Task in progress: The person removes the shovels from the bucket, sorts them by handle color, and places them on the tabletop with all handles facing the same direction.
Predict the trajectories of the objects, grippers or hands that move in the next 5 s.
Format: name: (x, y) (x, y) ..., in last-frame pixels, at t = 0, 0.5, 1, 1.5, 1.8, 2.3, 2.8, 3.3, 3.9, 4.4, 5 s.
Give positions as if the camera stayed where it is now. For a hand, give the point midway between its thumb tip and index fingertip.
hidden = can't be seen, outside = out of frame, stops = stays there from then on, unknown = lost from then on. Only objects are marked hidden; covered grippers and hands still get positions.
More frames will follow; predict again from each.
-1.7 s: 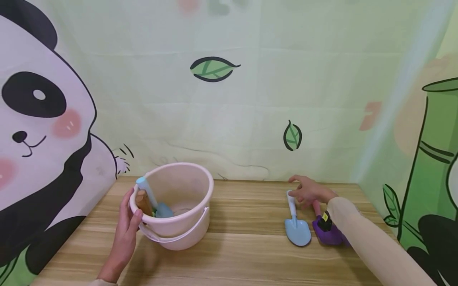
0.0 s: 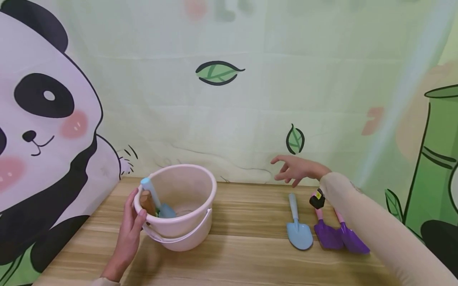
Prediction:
right hand: (267, 169) (261, 163) (256, 159) (248, 154) (244, 153) (232, 150) (215, 150) (199, 154) (173, 162) (157, 172) (148, 180)

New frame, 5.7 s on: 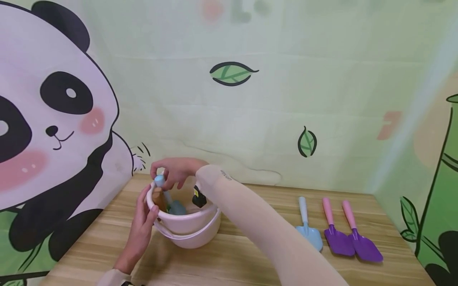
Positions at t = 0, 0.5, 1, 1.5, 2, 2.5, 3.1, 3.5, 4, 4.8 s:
light blue square-bladed shovel: (169, 199) (169, 199) (171, 197) (176, 191) (179, 185) (176, 179) (180, 171) (186, 167) (197, 156) (227, 144)
right hand: (161, 182) (162, 182) (166, 178) (172, 169) (176, 161) (173, 154) (178, 145) (185, 140) (196, 128) (222, 116)

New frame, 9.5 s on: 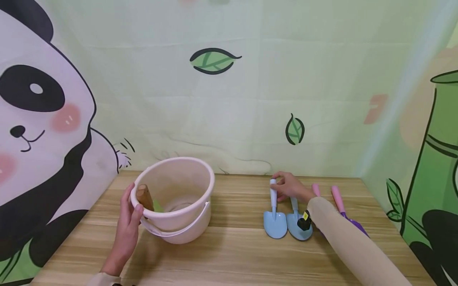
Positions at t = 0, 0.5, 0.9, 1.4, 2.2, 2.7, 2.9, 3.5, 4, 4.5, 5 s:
right hand: (265, 180) (265, 181) (265, 182) (265, 182) (266, 179) (266, 175) (266, 175) (261, 170) (250, 161) (233, 155) (215, 152)

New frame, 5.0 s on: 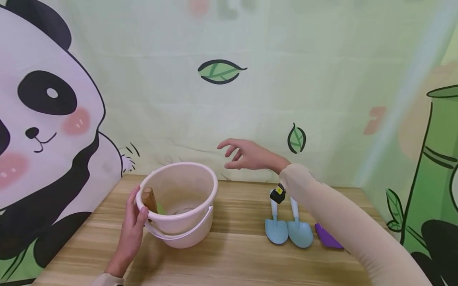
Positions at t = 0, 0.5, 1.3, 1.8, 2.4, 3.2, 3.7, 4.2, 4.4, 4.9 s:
green shovel with wooden handle: (153, 205) (153, 205) (153, 205) (153, 205) (153, 205) (153, 206) (154, 206) (158, 206) (161, 207) (167, 208)
right hand: (219, 157) (203, 157) (182, 165) (163, 178) (151, 193) (150, 200) (150, 199) (154, 198) (157, 195) (168, 186)

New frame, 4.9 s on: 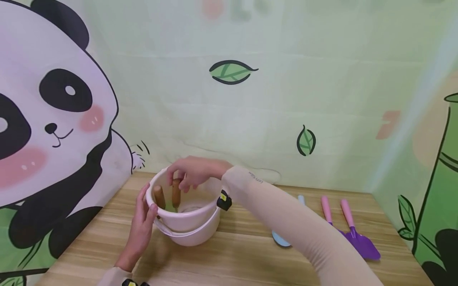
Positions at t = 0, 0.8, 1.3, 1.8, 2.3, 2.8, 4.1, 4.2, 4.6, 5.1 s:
green shovel with wooden handle: (176, 206) (190, 185) (192, 166) (201, 155) (214, 149) (235, 145) (259, 172) (259, 174) (259, 184) (260, 196)
right hand: (178, 184) (191, 162) (192, 142) (199, 130) (212, 122) (234, 118) (256, 147) (256, 149) (256, 159) (256, 171)

